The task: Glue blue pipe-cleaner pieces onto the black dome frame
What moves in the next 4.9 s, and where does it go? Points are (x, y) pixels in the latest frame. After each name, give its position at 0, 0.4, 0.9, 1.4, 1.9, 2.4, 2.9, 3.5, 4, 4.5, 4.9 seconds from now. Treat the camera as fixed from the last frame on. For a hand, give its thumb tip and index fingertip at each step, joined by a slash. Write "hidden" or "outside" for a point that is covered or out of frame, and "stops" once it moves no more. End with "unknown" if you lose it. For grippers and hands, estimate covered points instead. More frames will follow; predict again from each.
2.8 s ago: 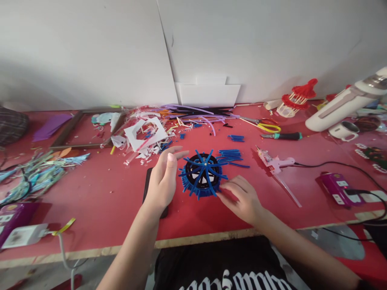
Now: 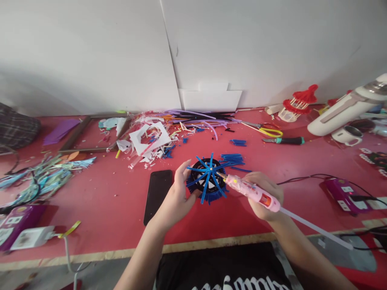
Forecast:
pink hot glue gun: (252, 192) (246, 189) (245, 190) (254, 196) (257, 201) (258, 201) (257, 200) (275, 177) stops
blue pipe-cleaner piece: (242, 170) (242, 170) (242, 170) (242, 170) (242, 170) (242, 170) (242, 170) (242, 170) (240, 174) (219, 210) (225, 200)
left hand: (197, 189)/(191, 163) (197, 189)/(190, 163) (197, 189)/(190, 162) (196, 189)/(189, 162) (193, 189)/(187, 163) (193, 189)/(187, 163) (193, 189)/(186, 162) (196, 189)/(188, 162) (188, 204)/(184, 170) (219, 202)/(222, 204) (222, 196)/(223, 200)
right hand: (249, 189)/(246, 186) (249, 187)/(244, 183) (249, 188)/(247, 187) (254, 195)/(251, 191) (257, 198)/(254, 198) (257, 199)/(258, 201) (258, 198)/(260, 204) (291, 177)/(277, 167) (248, 171)/(246, 176) (231, 208)/(234, 214) (230, 210)/(230, 201)

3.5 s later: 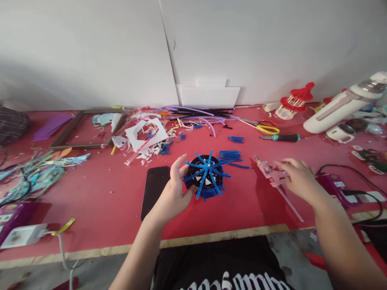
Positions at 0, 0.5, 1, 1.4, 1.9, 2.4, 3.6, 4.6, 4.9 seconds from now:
blue pipe-cleaner piece: (239, 166) (237, 170) (218, 199) (224, 191) (236, 199) (235, 217) (220, 172) stops
left hand: (194, 185)/(186, 158) (185, 200)/(181, 167) (216, 197)/(220, 198) (220, 191)/(220, 195) (232, 213)/(230, 212) (207, 209)/(223, 225) (207, 178)/(206, 162) (211, 176)/(206, 159) (213, 175)/(207, 160)
right hand: (287, 174)/(273, 164) (245, 168)/(243, 172) (228, 202)/(231, 208) (228, 204)/(228, 196) (231, 211)/(234, 211) (247, 237)/(241, 230) (233, 187)/(229, 185) (230, 183)/(225, 184) (228, 185)/(225, 186)

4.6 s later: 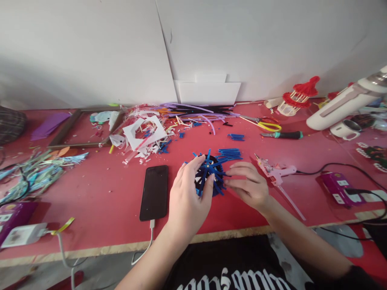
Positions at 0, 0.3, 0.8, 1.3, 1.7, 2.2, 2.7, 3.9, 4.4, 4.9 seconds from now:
pink hot glue gun: (275, 171) (275, 171) (275, 171) (275, 171) (275, 171) (275, 171) (275, 171) (275, 171) (271, 172) (272, 188)
left hand: (209, 176)/(205, 159) (211, 175)/(205, 160) (215, 173)/(208, 159) (212, 171)/(208, 159) (211, 171)/(209, 160) (217, 175)/(206, 158) (215, 176)/(200, 156) (223, 179)/(200, 154) (209, 189)/(182, 169) (191, 187)/(184, 157)
right hand: (230, 183)/(224, 184) (228, 185)/(224, 185) (228, 186)/(224, 187) (229, 185)/(224, 186) (228, 184)/(226, 186) (227, 189)/(229, 182) (252, 181)/(247, 177) (238, 187)/(236, 180) (284, 175)/(274, 165) (254, 184)/(254, 180)

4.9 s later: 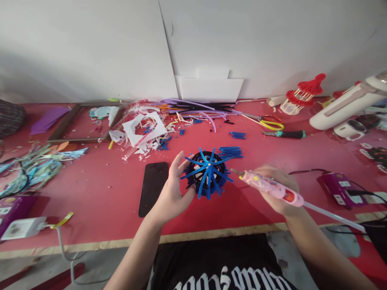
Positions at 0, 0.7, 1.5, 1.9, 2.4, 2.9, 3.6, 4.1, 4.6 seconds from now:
pink hot glue gun: (272, 188) (249, 187) (252, 187) (256, 194) (257, 195) (258, 198) (277, 171) stops
bunch of blue pipe-cleaner pieces: (230, 151) (230, 151) (230, 151) (230, 151) (230, 151) (230, 151) (230, 151) (228, 157) (239, 176)
left hand: (190, 185)/(184, 154) (207, 173)/(205, 161) (210, 174)/(206, 161) (204, 173)/(202, 160) (203, 173)/(201, 160) (204, 173)/(202, 160) (201, 174)/(199, 160) (193, 176)/(191, 162) unknown
right hand: (255, 183)/(254, 179) (244, 182)/(244, 183) (247, 182)/(249, 186) (251, 188)/(251, 188) (253, 189)/(257, 193) (257, 193)/(257, 193) (271, 152)/(265, 143) (231, 162)/(226, 157) (245, 172)/(243, 174)

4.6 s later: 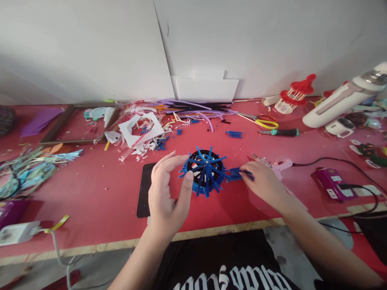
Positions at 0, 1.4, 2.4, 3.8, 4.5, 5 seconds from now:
blue pipe-cleaner piece: (247, 173) (241, 200) (225, 202) (224, 174) (224, 175) (230, 175)
right hand: (242, 170)/(240, 172) (233, 213)/(230, 203) (241, 208)/(242, 206) (227, 182)/(224, 182) (227, 183)/(223, 183) (226, 180)/(225, 180)

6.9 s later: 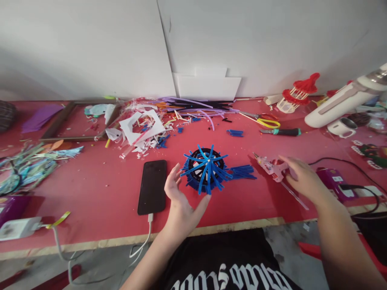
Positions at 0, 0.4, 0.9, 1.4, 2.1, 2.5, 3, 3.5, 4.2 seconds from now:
pink hot glue gun: (272, 168) (268, 162) (256, 182) (244, 181) (246, 183) (253, 189) (250, 191) (251, 192) (266, 180)
left hand: (204, 192)/(177, 169) (203, 180)/(180, 161) (197, 174)/(178, 152) (196, 174)/(176, 153) (195, 174)/(175, 153) stops
right hand: (288, 171)/(278, 157) (270, 166)/(265, 157) (246, 180)/(244, 177) (242, 179)/(238, 178) (243, 182)/(240, 177) (251, 187)/(246, 183) (251, 189)/(247, 188) (253, 190)/(251, 191) (267, 182)/(262, 175)

